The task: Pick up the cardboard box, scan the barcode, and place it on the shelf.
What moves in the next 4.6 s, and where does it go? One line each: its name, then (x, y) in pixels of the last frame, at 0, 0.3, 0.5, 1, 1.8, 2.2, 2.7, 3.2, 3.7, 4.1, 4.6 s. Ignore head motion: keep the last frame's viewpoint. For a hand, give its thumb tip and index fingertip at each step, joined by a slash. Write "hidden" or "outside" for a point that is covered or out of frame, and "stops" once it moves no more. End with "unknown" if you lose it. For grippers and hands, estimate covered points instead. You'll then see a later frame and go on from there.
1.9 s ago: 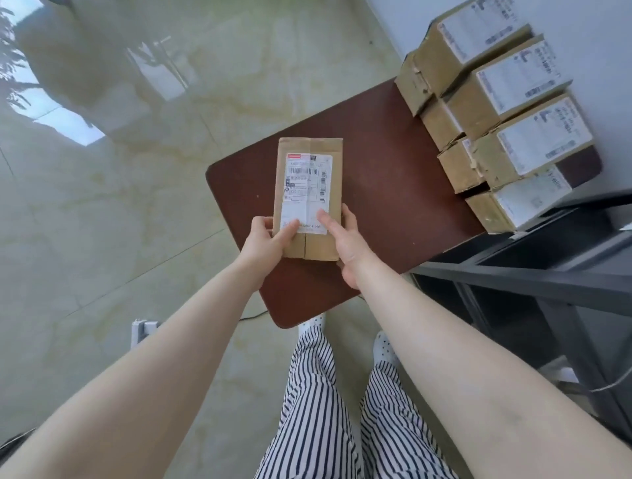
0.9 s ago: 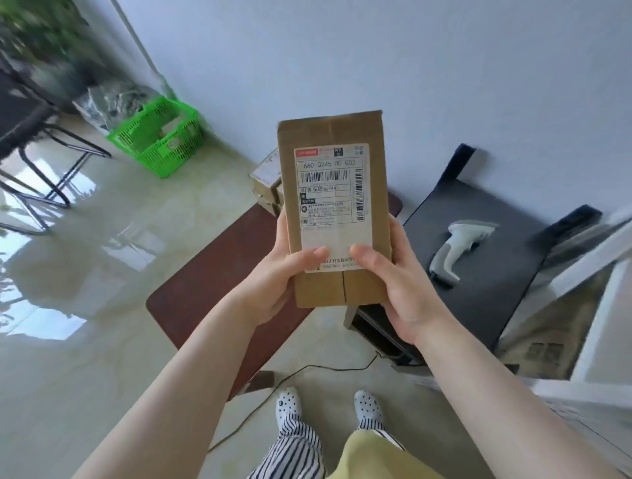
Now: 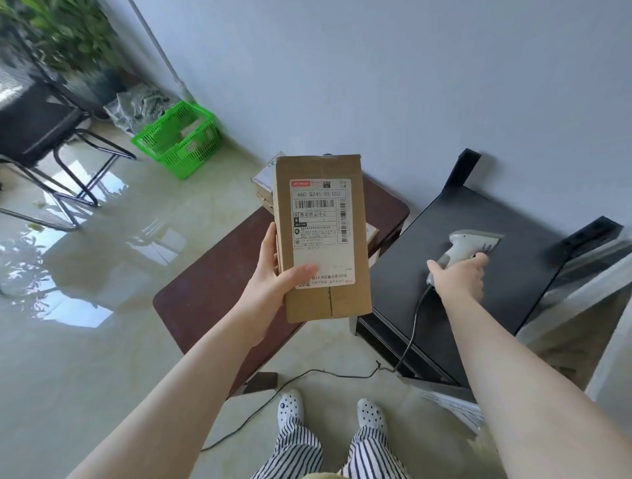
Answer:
tall cardboard box with red-logo label: (323, 237) (310, 237) (306, 235) (283, 229) (277, 223) (278, 224) (290, 223) (287, 210) (312, 210) (313, 214) (350, 362)
gray handheld barcode scanner: (461, 252) (464, 242) (443, 203) (361, 220) (320, 207) (318, 228) (348, 225) (461, 261) (457, 260) stops
left hand: (319, 271)/(288, 221) (308, 268)/(275, 220) (300, 265)/(276, 214) (274, 255)/(254, 209) (273, 247)/(248, 212) (284, 242)/(247, 214) (293, 241)/(257, 213) (289, 234)/(268, 211) (319, 232)/(293, 214) (319, 241)/(288, 217) (338, 435)/(317, 333)
right hand: (431, 263)/(474, 262) (441, 256)/(470, 254) (442, 204)/(439, 207) (375, 233)/(358, 225) (325, 223)/(323, 219) (313, 229)/(315, 236) (344, 220)/(340, 228) (451, 257)/(465, 268) (442, 256)/(465, 270) (452, 248)/(476, 266) (368, 422)/(374, 341)

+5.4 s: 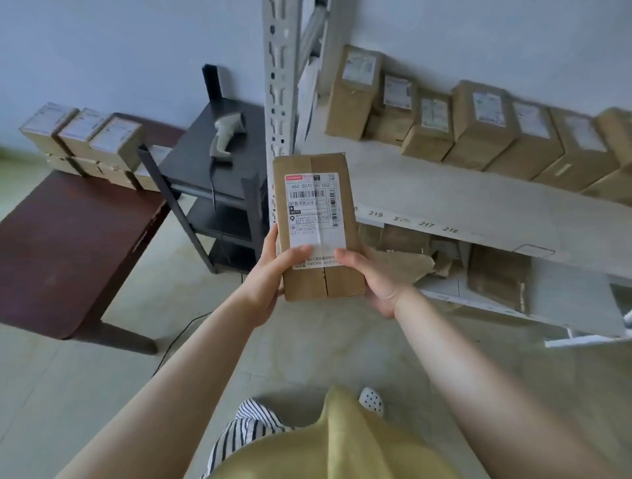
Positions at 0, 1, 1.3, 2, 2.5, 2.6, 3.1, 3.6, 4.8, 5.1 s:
tall cardboard box with red-logo label: (318, 226) (619, 205) outside outside outside outside outside outside hidden hidden
left hand: (313, 249)/(299, 222) (629, 214)/(596, 200) outside/(629, 200) outside outside outside outside outside (264, 252)/(264, 249) (193, 237)/(193, 234)
right hand: (327, 256)/(327, 233) (624, 229)/(612, 221) outside outside outside outside outside outside (296, 212)/(294, 219) (224, 185)/(225, 191)

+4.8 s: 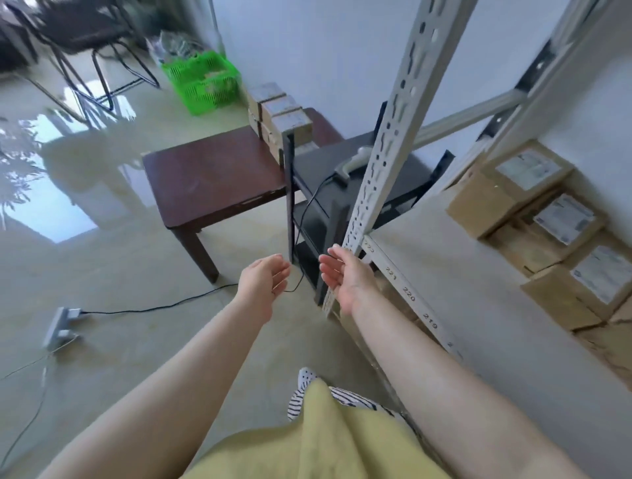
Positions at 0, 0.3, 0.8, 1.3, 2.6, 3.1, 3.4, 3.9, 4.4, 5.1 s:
gray handheld barcode scanner: (355, 162) (355, 162) (355, 162) (355, 162) (355, 162) (359, 163) (359, 167) (344, 96) (325, 82) (329, 89)
small cardboard box with red-logo label: (292, 129) (292, 129) (292, 129) (292, 129) (315, 105) (322, 115) (316, 115) (315, 108) stops
left hand: (280, 260)/(283, 258) (249, 212)/(251, 210) (236, 132)/(238, 134) (262, 109)/(258, 119) (308, 99)/(309, 108) (315, 104)/(312, 111) (309, 106)/(307, 112) (307, 98)/(306, 105) (305, 98)/(303, 103) (303, 93)/(299, 96)
right hand: (330, 249)/(326, 253) (299, 189)/(296, 194) (283, 116)/(280, 118) (298, 105)/(299, 112) (309, 86)/(320, 101) (356, 146)/(373, 159) (352, 150)/(365, 162) (339, 79)/(334, 82) (321, 51)/(313, 70) (320, 62)/(320, 75)

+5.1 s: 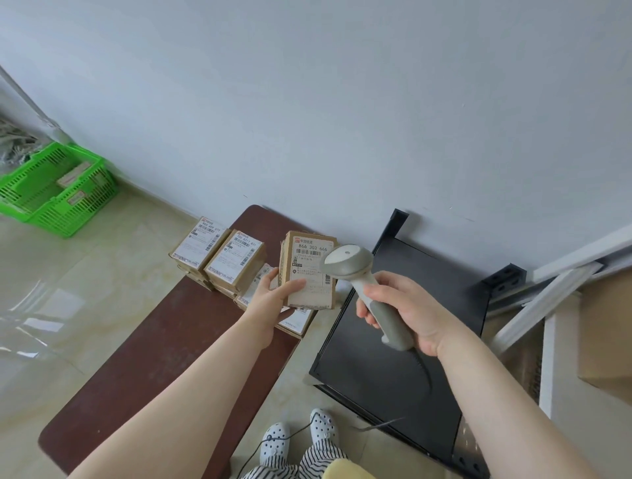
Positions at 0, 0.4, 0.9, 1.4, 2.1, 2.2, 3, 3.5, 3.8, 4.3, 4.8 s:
gray handheld barcode scanner: (366, 291) (368, 295) (387, 294) (411, 316) (405, 322) (409, 315) stops
small cardboard box with red-logo label: (309, 271) (306, 270) (303, 269) (328, 274) (359, 276) (368, 286) outside outside outside outside outside
left hand: (303, 283)/(284, 269) (297, 280)/(280, 260) (295, 278)/(278, 263) (321, 286)/(306, 269) (349, 292)/(330, 269) (358, 301)/(342, 277) outside outside outside outside outside
right hand: (363, 288)/(360, 296) (363, 303)/(367, 303) (376, 291)/(381, 293) (401, 314)/(415, 320) (416, 296)/(427, 300) (402, 297)/(404, 293) outside outside outside outside outside

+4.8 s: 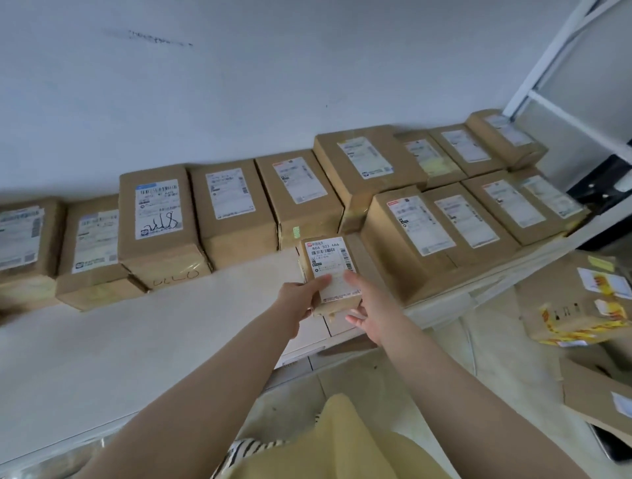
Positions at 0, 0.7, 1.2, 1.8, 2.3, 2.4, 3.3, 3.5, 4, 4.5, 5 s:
small cardboard box with red-logo label: (331, 274) (372, 241) (371, 239) (372, 242) (368, 253) (368, 253) hidden hidden hidden hidden hidden
left hand: (330, 281)/(323, 295) (367, 249)/(352, 263) (361, 254)/(359, 257) (359, 246)/(337, 256) (243, 339)/(246, 332) (196, 378)/(198, 370) outside outside outside outside outside
right hand: (340, 275)/(344, 285) (372, 248)/(366, 263) (367, 244)/(355, 260) (373, 250)/(364, 265) (291, 311)/(285, 321) (250, 333)/(246, 344) outside outside outside outside outside

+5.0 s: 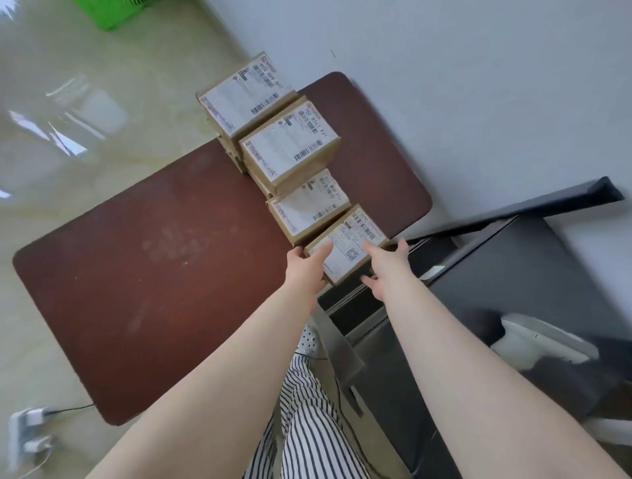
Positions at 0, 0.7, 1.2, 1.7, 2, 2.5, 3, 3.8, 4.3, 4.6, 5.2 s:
gray handheld barcode scanner: (528, 345) (528, 345) (528, 345) (528, 345) (514, 349) (548, 350) (599, 416) (556, 378) (522, 340) (525, 347) outside
small cardboard box with QR-code label: (347, 244) (367, 227) (453, 277) (449, 289) (426, 283) (420, 268) (430, 274) (417, 276) (469, 279) (490, 289) outside
left hand: (330, 244)/(306, 247) (354, 230)/(330, 247) (434, 291)/(421, 278) (441, 314)/(415, 285) (409, 305)/(398, 283) (410, 292)/(393, 265) (425, 303)/(400, 260) (406, 301)/(392, 266) (456, 306)/(444, 274) (479, 323)/(460, 283) outside
right hand: (360, 246)/(394, 238) (372, 216)/(418, 200) (483, 275)/(522, 226) (548, 370)/(565, 384) (494, 350)/(534, 373) (552, 343)/(548, 348) outside/(523, 359) (553, 361)/(543, 377) (511, 339)/(514, 344) (516, 342)/(508, 349) outside

